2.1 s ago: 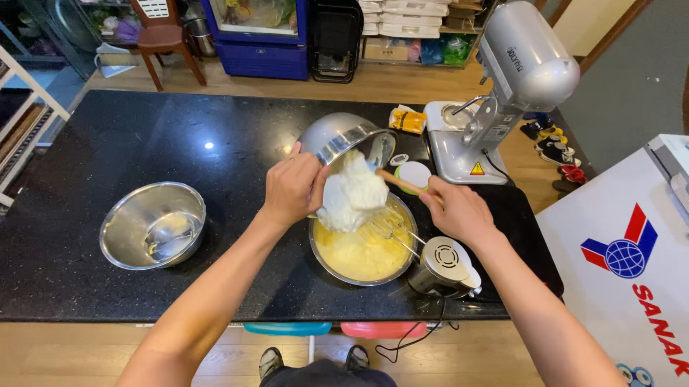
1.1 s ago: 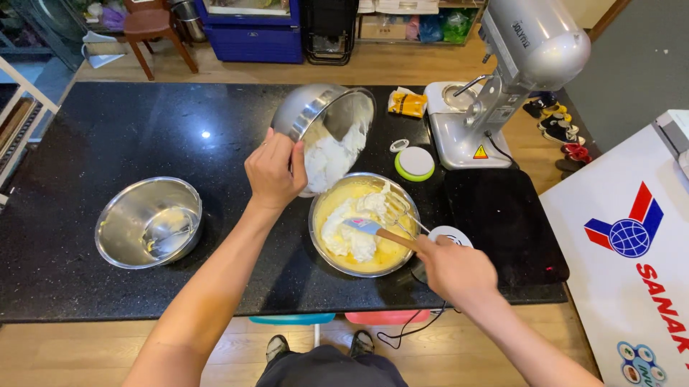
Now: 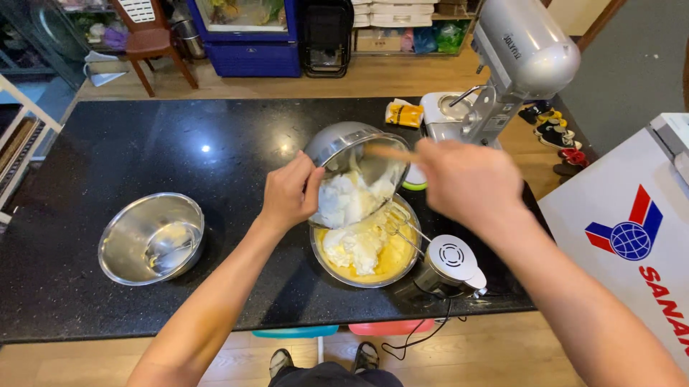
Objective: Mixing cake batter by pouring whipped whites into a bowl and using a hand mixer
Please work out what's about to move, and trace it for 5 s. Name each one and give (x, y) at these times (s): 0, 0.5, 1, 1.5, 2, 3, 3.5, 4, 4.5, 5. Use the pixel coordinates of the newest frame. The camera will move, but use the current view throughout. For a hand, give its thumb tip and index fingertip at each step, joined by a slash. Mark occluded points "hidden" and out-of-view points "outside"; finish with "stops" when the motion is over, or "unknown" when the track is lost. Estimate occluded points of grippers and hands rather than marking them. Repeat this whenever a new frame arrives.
steel bowl with whipped-white residue: (355, 172) (364, 165) (358, 166) (307, 147) (332, 173) (300, 149) (317, 153) (315, 137) (317, 160) (325, 159)
spatula with wooden handle: (388, 154) (396, 177) (364, 236) (388, 253) (398, 163) (387, 220) (396, 154) (377, 234) (429, 203) (391, 255)
left hand: (321, 168)/(310, 184) (331, 177)/(319, 190) (311, 171)/(309, 187) (268, 152)/(267, 167) (311, 165)/(301, 182) (251, 138)/(253, 161) (287, 150)/(281, 173) (281, 138)/(278, 160) (258, 144)/(252, 167) (271, 159)/(270, 181)
right hand: (429, 161)/(435, 167) (427, 192)/(435, 196) (384, 252)/(395, 267) (412, 285)/(422, 291) (431, 188)/(449, 204) (428, 245)/(432, 246) (431, 178)/(453, 187) (420, 256)/(437, 261) (469, 236)/(490, 246) (428, 280)/(443, 284)

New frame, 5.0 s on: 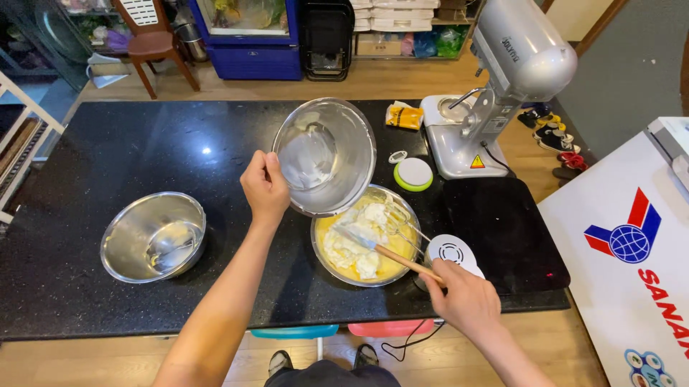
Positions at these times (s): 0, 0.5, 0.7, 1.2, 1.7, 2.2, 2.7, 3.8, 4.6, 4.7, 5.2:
steel bowl with whipped-white residue: (323, 157) (332, 162) (327, 157) (318, 179) (313, 168) (307, 163) (293, 154) (310, 162) (317, 182) (314, 168) (311, 160)
spatula with wooden handle: (388, 253) (397, 243) (394, 248) (364, 174) (358, 179) (356, 180) (394, 205) (389, 185) (368, 154) (367, 192) (354, 181)
left hand: (270, 156)/(269, 178) (280, 160)/(279, 181) (273, 155)/(273, 176) (256, 150)/(256, 171) (277, 142)/(265, 166) (243, 148)/(248, 174) (241, 145)/(241, 170) (244, 148)/(250, 172) (281, 155)/(272, 174) (271, 154)/(265, 176) (241, 169)/(252, 191)
right hand: (424, 277)/(440, 281) (438, 270)/(457, 277) (433, 272)/(451, 273) (417, 184)/(432, 196) (395, 186)/(398, 188) (385, 219)/(399, 225) (448, 227)/(459, 231) (434, 221)/(456, 227) (393, 163)/(404, 166) (388, 199)/(406, 207) (383, 214)/(392, 227)

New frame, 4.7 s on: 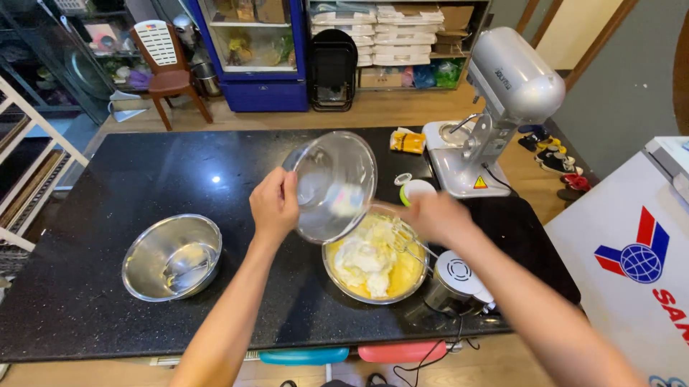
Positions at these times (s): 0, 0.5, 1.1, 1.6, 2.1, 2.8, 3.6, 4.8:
steel bowl with whipped-white residue: (331, 186) (324, 181) (341, 210) (341, 197) (301, 192) (315, 181) (274, 208) (276, 203)
spatula with wooden handle: (379, 207) (365, 199) (359, 223) (361, 224) (384, 194) (384, 162) (401, 255) (268, 226)
left hand: (292, 173)/(286, 193) (263, 188)/(273, 208) (297, 194)/(293, 214) (303, 193)/(299, 213) (240, 189)/(247, 208) (293, 169)/(280, 194) (231, 214)/(240, 224) (287, 277)/(292, 279)
right hand: (398, 214)/(415, 221) (395, 227)/(403, 239) (393, 221)/(394, 216) (405, 240)/(407, 237) (413, 231)/(422, 232) (428, 180)/(439, 185) (420, 287)/(431, 297) (339, 325)/(341, 315)

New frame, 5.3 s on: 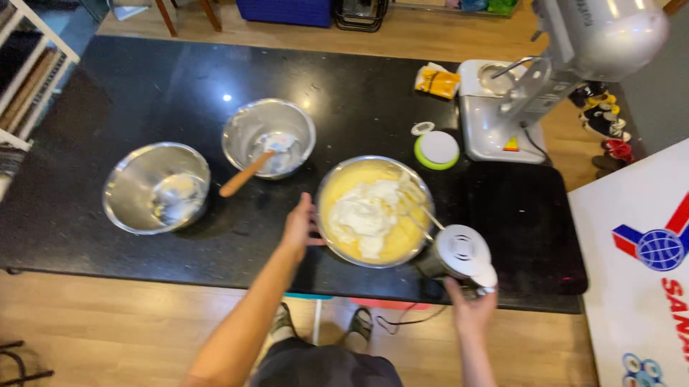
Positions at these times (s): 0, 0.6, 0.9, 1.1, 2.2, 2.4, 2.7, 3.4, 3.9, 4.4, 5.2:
electric hand mixer: (458, 258) (511, 283) (457, 274) (396, 270) (331, 227) (338, 221) (350, 229) (369, 242) (359, 201) (355, 234) (369, 232)
left hand: (307, 194)/(321, 211) (309, 203)/(315, 228) (311, 219)/(329, 231) (312, 238)/(326, 249) (311, 202)/(309, 208) (309, 213)/(315, 218) (311, 225)/(318, 232) (310, 196)/(316, 205) (311, 219)/(319, 225) (322, 186)/(320, 188) (312, 207)/(310, 217)
right hand: (449, 278)/(473, 265) (501, 306)/(506, 306) (476, 289)/(477, 309) (407, 274)/(422, 284) (348, 222)/(367, 239) (355, 203)/(378, 224) (372, 210)/(388, 236) (377, 233)/(409, 237) (360, 197)/(394, 177) (355, 234)/(381, 215) (369, 231)/(394, 220)

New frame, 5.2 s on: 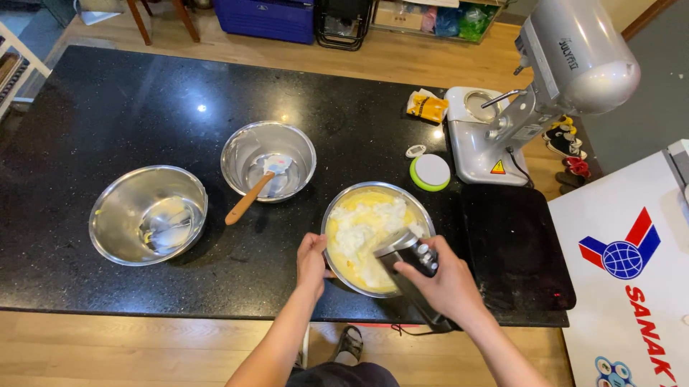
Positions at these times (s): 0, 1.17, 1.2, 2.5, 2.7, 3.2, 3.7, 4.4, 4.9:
electric hand mixer: (415, 274) (382, 258) (382, 252) (386, 253) (396, 247) (416, 263) (394, 275) (415, 236) (432, 280)
left hand: (324, 237)/(324, 247) (331, 206)/(335, 217) (331, 207)/(334, 217) (331, 269)/(339, 277) (323, 258)/(331, 269) (331, 216)/(332, 225) (335, 210)/(339, 217) (327, 222)/(333, 229) (330, 250)/(338, 258)
right hand: (397, 266)/(418, 253) (363, 252)/(385, 224) (361, 247)/(383, 219) (369, 250)/(389, 221) (380, 242)/(402, 215) (396, 262)/(423, 232) (372, 271)/(394, 240) (396, 236)/(418, 203) (411, 283)/(436, 250)

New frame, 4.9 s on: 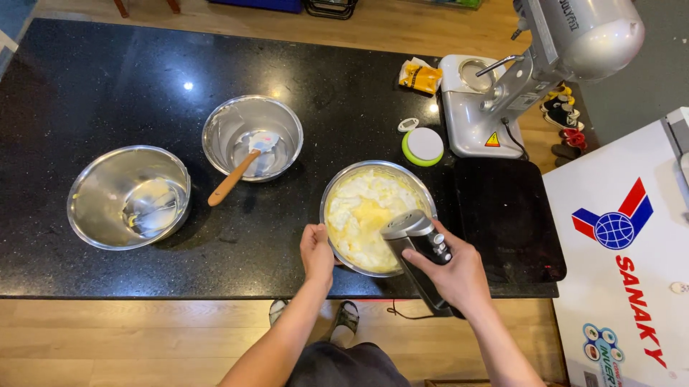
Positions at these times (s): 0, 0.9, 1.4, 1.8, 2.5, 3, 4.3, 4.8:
electric hand mixer: (421, 255) (405, 208) (431, 245) (391, 256) (416, 210) (415, 261) (388, 220) (417, 249)
left hand: (320, 228)/(328, 235) (324, 197)/(324, 207) (336, 188)/(338, 197) (326, 204)/(332, 213) (325, 215)/(325, 224) (338, 180)/(336, 191) (331, 241)/(342, 247) (326, 194)/(328, 200)
right hand: (400, 258)/(426, 224) (388, 211)/(411, 178) (408, 244)/(434, 210) (372, 255)/(396, 221) (399, 212)/(420, 181) (399, 259)/(419, 224) (374, 222)/(388, 192) (400, 255)/(421, 220)

